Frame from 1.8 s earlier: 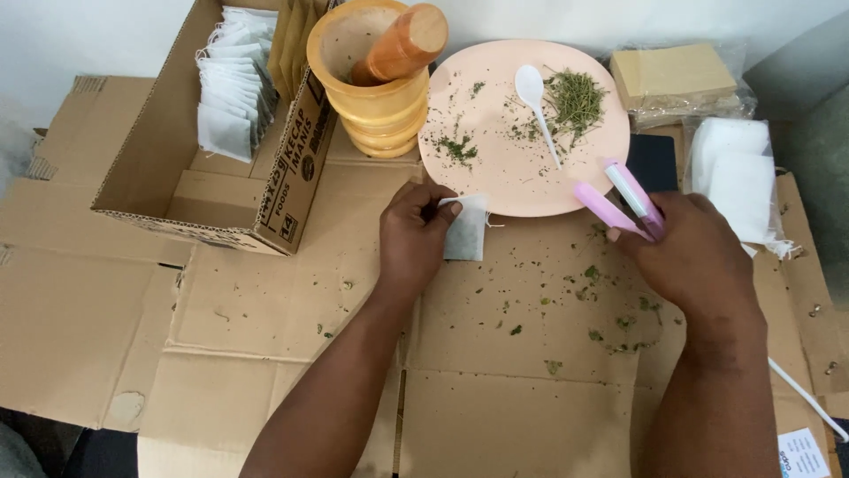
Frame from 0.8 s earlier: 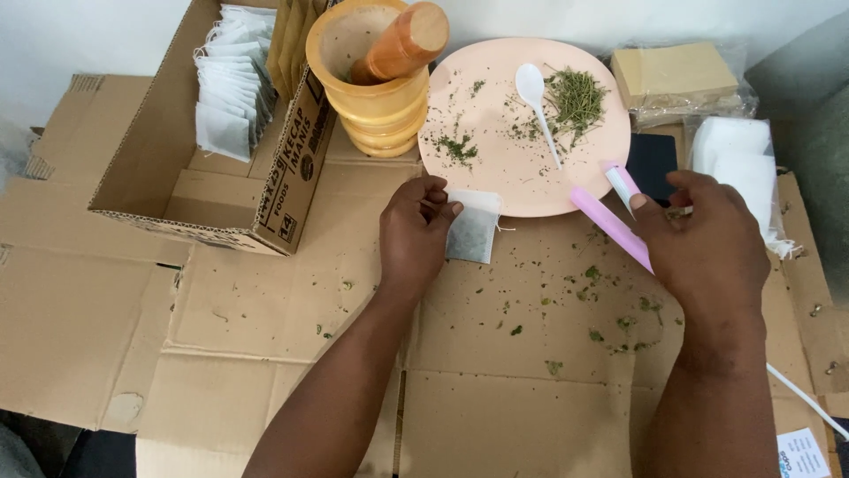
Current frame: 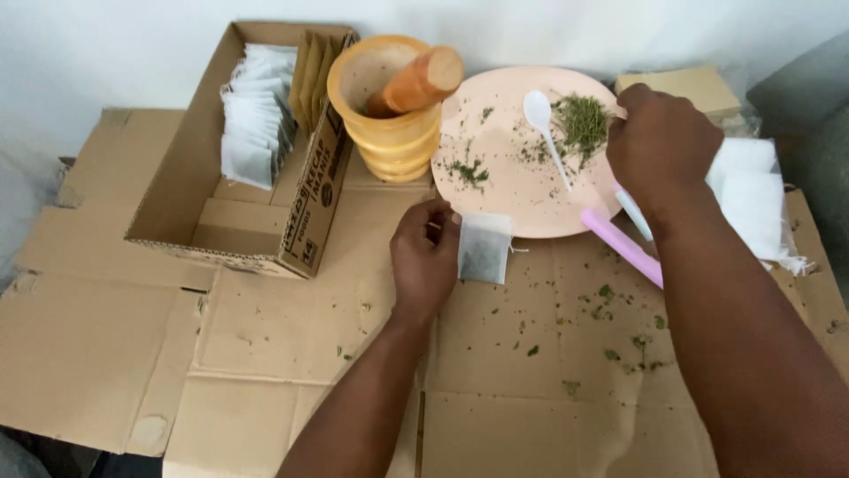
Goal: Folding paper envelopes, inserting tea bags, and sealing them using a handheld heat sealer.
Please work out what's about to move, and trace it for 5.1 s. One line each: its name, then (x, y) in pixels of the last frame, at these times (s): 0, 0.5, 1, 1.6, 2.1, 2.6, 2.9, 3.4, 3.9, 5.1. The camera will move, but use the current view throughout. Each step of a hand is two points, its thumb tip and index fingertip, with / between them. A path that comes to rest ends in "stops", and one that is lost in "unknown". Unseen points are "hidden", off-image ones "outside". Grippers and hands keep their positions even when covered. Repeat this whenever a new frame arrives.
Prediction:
right hand: (624, 119)/(628, 113) (645, 117)/(641, 105) (638, 119)/(640, 110) (646, 119)/(647, 117) (632, 105)/(657, 106) (650, 113)/(656, 110) (640, 109)/(652, 106) (656, 114)/(658, 112) (639, 119)/(637, 122) (632, 116)/(631, 113)

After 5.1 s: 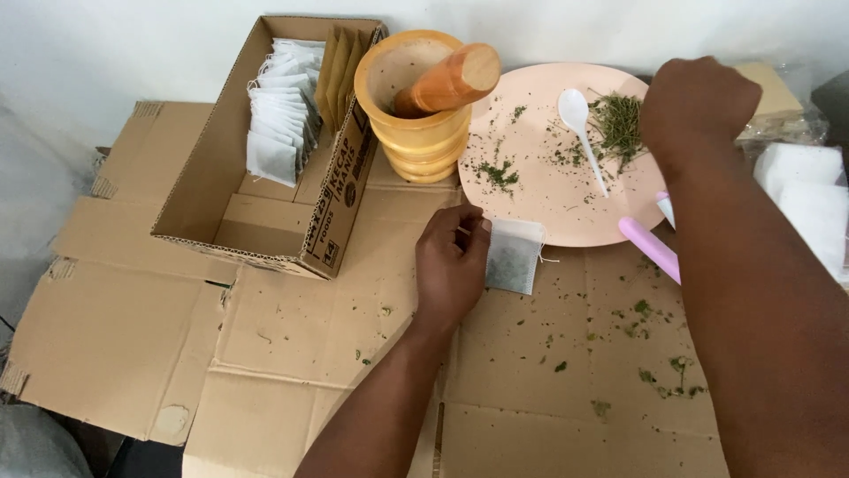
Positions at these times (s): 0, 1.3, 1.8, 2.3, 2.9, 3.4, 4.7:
tan paper envelope: hidden hidden (567, 101) (586, 65) (577, 223) (545, 225) (542, 252)
left hand: (484, 223)/(481, 213) (481, 222)/(482, 214) (482, 222)/(481, 212) (479, 221)/(477, 210) (519, 245)/(519, 210) (515, 229)/(505, 208) (486, 239)/(470, 190)
right hand: (678, 116)/(676, 113) (657, 121)/(657, 86) (623, 100)/(611, 93) (618, 36)/(634, 25) (624, 233)/(620, 226) (578, 271)/(581, 258) (590, 270)/(584, 261)

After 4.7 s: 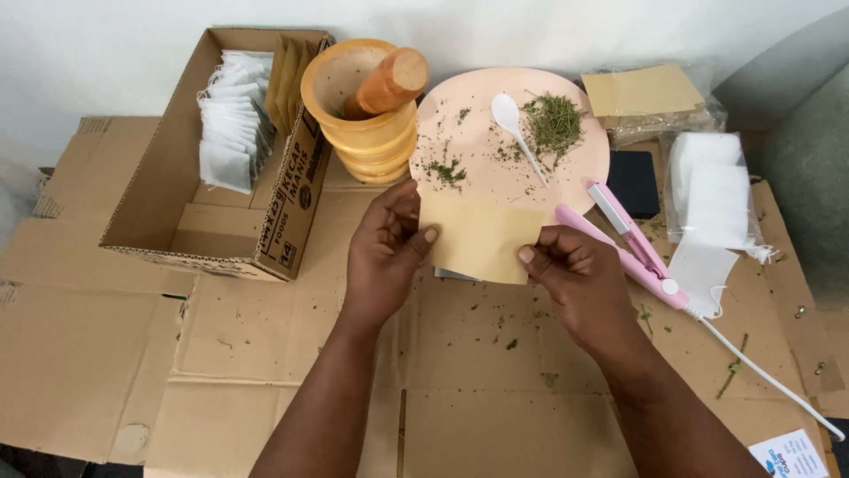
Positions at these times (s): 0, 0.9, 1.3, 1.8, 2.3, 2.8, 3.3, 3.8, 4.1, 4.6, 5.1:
tan paper envelope: (480, 238) (482, 244) (482, 245) (476, 259) (468, 267) (465, 275) (461, 277) (461, 290) (461, 294) (457, 297) (459, 300)
left hand: (432, 230)/(415, 185) (435, 231)/(428, 190) (434, 234)/(427, 192) (466, 259)/(462, 219) (447, 247)/(452, 224) (454, 253)/(461, 232) (455, 251)/(459, 234) (477, 283)/(464, 272) (481, 280)/(469, 274) (477, 275)/(471, 274) (478, 272)/(475, 273)
right hand: (527, 253)/(523, 246) (522, 253)/(530, 228) (523, 251)/(537, 228) (505, 262)/(523, 241) (504, 262)/(498, 254) (497, 280)/(489, 265) (491, 275)/(484, 253) (483, 288)/(479, 269) (484, 286)/(476, 270) (478, 289)/(476, 264) (477, 285)/(476, 278)

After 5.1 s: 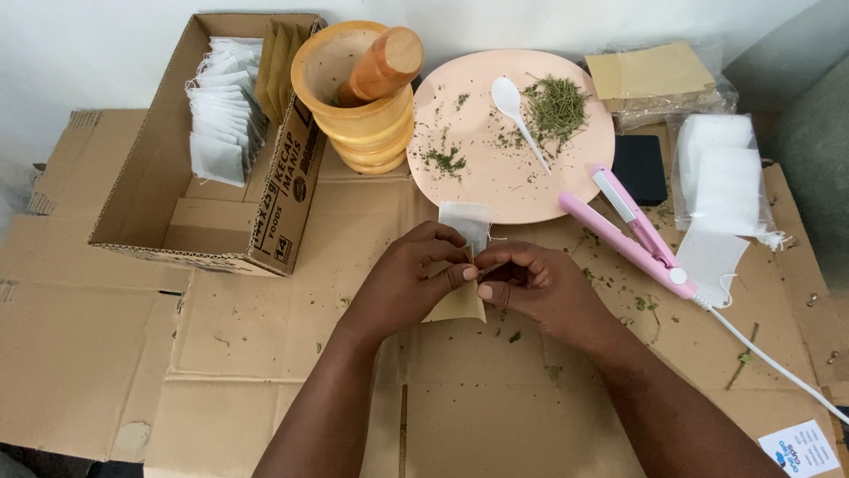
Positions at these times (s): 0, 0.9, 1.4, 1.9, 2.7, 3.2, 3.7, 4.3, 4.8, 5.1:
tan paper envelope: (458, 293) (462, 288) (466, 275) (479, 270) (478, 275) (478, 276) (479, 281) stops
left hand: (477, 264)/(475, 265) (470, 268)/(469, 259) (447, 274)/(453, 222) (485, 319)/(479, 222) (482, 329)/(483, 223) (490, 330)/(485, 222) (482, 336)/(490, 224) stops
right hand: (477, 277)/(475, 270) (493, 285)/(487, 260) (500, 269)/(504, 234) (503, 270)/(502, 235) (501, 265)/(495, 243) (501, 269)/(494, 245) (498, 273)/(489, 247) stops

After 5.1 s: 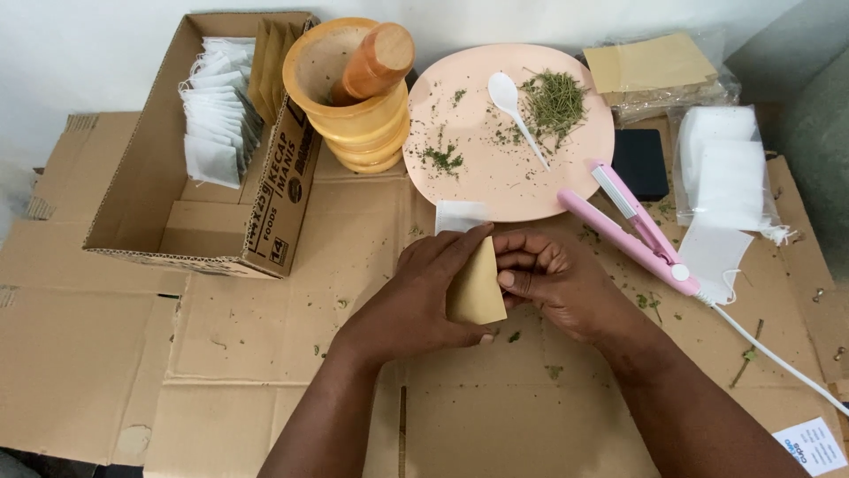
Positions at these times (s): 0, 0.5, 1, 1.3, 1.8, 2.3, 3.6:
tan paper envelope: (476, 284) (477, 283) (480, 285) (481, 284) (474, 286) (465, 294) (467, 301)
left hand: (483, 340)/(486, 225) (483, 338)/(488, 222) (488, 337)/(491, 226) (486, 334)/(490, 223) (478, 285)/(480, 231) (473, 276)/(475, 244) (480, 280)/(487, 248)

